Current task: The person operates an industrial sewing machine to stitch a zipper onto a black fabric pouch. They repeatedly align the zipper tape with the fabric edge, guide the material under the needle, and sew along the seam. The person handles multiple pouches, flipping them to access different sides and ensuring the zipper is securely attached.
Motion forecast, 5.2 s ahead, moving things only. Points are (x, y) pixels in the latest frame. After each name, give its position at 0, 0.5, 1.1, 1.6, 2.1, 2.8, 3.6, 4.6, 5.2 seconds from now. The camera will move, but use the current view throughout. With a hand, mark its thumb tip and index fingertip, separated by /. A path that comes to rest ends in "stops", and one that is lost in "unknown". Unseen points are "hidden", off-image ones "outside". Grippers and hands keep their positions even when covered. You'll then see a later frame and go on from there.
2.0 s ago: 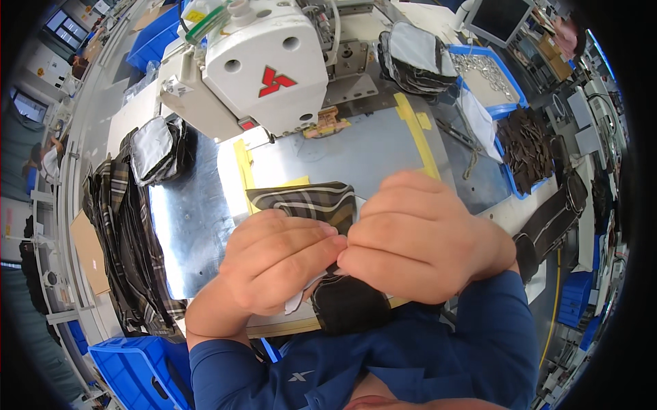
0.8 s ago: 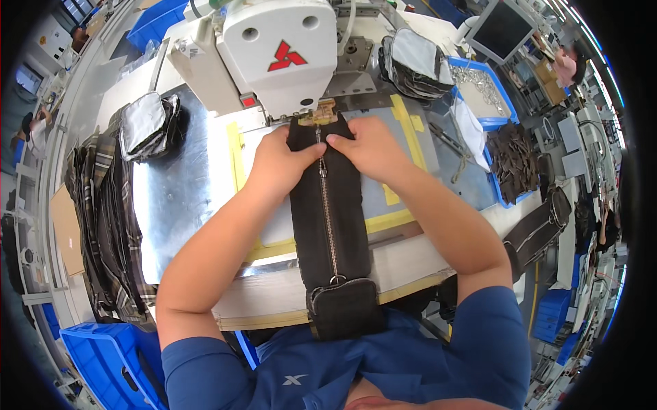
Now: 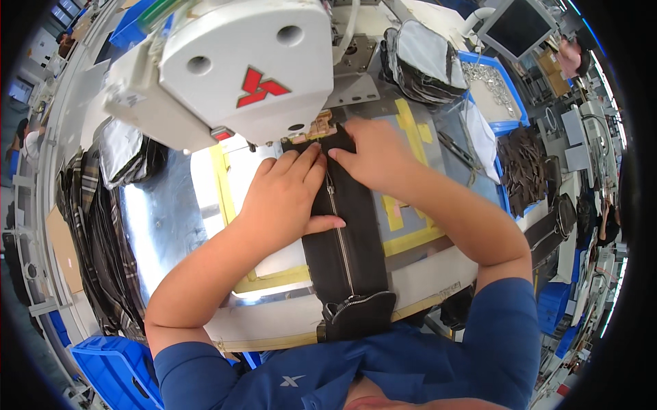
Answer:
left hand: (336, 222)/(320, 156) (337, 230)/(323, 163) (338, 233)/(324, 165) (337, 234)/(325, 166) (323, 229)/(316, 161) (331, 225)/(324, 161) (340, 232)/(341, 192) (330, 215)/(321, 163) (330, 217)/(319, 161)
right hand: (340, 150)/(353, 140) (333, 200)/(332, 166) (333, 208)/(332, 167) (332, 208)/(331, 168) (362, 172)/(371, 147) (506, 147)/(513, 142) (340, 172)/(330, 153) (339, 172)/(333, 162) (342, 171)/(338, 164)

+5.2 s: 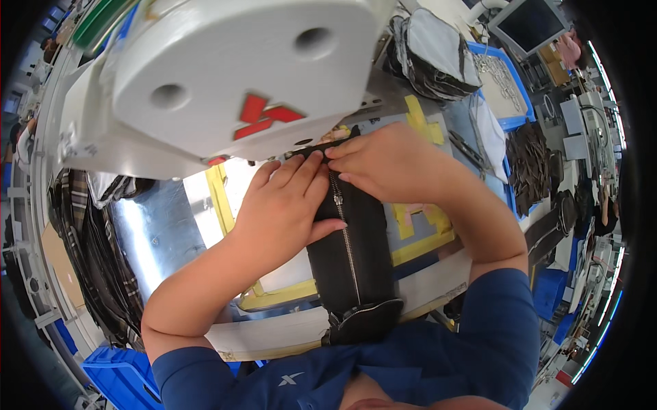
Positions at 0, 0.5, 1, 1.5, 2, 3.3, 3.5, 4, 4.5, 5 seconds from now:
long black zippered fabric panel: (347, 244) (330, 249) (326, 250) (325, 249) (336, 243) (347, 244) stops
small silver metal ring: hidden hidden hidden hidden hidden (443, 92) (356, 154) (334, 169) (327, 163) (332, 162)
left hand: (336, 225)/(323, 166) (329, 228)/(301, 173) (325, 232)/(296, 174) (323, 235)/(296, 171) (322, 239)/(306, 167) (334, 230)/(331, 187) (336, 229)/(329, 179) (338, 233)/(337, 180) (336, 232)/(328, 174) (336, 229)/(326, 168)
right hand: (348, 176)/(342, 167) (327, 169)/(329, 166) (324, 171)/(317, 163) (326, 179)/(312, 165) (333, 182)/(331, 171) (449, 98)/(434, 85) (365, 163)/(342, 148) (349, 165)/(342, 161) (342, 167)/(336, 157) (344, 156)/(337, 149)

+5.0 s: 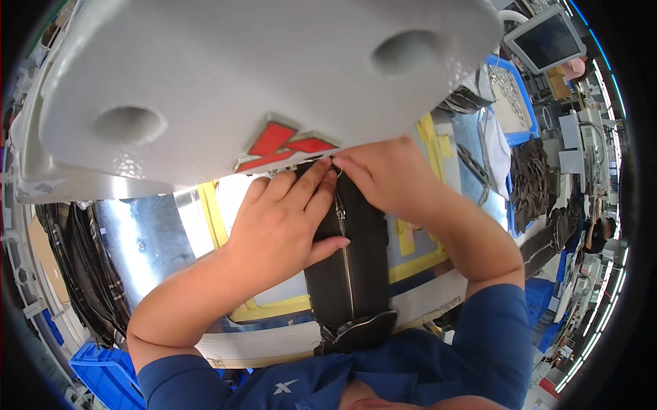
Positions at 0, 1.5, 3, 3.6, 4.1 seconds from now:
long black zippered fabric panel: (346, 256) (329, 254) (326, 268) stops
left hand: (336, 242)/(329, 176) (318, 219)/(299, 171) (330, 251)/(292, 169) (326, 246)/(295, 163) (325, 244)/(298, 164)
right hand: (350, 165)/(342, 156) (327, 174)/(323, 167) (316, 220)/(314, 164) stops

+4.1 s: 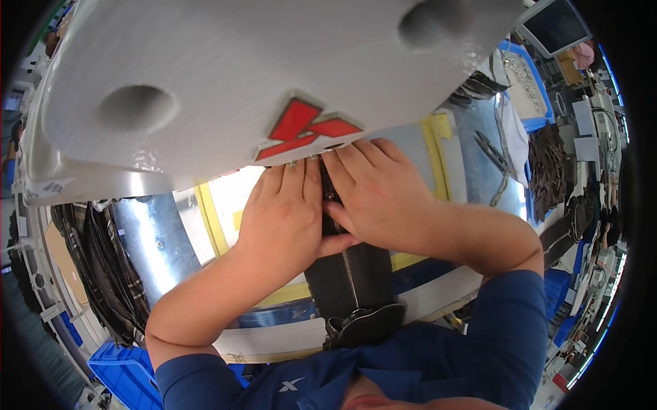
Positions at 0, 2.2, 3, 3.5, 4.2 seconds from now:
long black zippered fabric panel: (345, 256) (357, 294) stops
black pouch with pale blue lining: (490, 72) (463, 36) (354, 229) (347, 239) (336, 242)
right hand: (332, 209)/(330, 153) (464, 59)/(468, 57) (369, 179)/(374, 170) (353, 210)/(348, 195) (335, 198)/(334, 188)

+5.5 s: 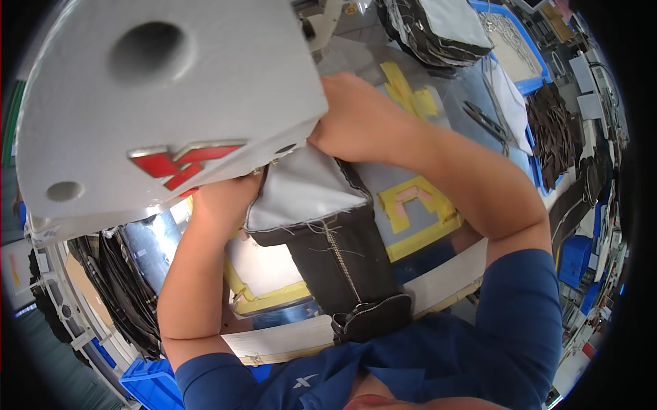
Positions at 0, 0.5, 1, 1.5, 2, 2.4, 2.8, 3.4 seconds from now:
long black zippered fabric panel: (335, 246) (335, 247) (337, 248) (338, 243) (338, 243) (339, 244) (329, 250) (323, 255)
black pouch with pale blue lining: (306, 190) (294, 189) (312, 184) (318, 183) (320, 184) (330, 180) (325, 187) (335, 185)
left hand: (263, 156)/(257, 141) (259, 153)/(253, 135) (266, 152)/(261, 138) (263, 162)/(259, 146) (269, 159)/(262, 141) (271, 157)/(262, 140) (266, 180)/(251, 165) (299, 233)/(330, 176)
right hand: (302, 126)/(316, 122) (301, 129)/(315, 121) (305, 123)/(319, 116) (312, 118)/(327, 116) (316, 118)/(329, 116) (324, 117)/(334, 113) (324, 118)/(328, 113) (317, 118)/(302, 110)

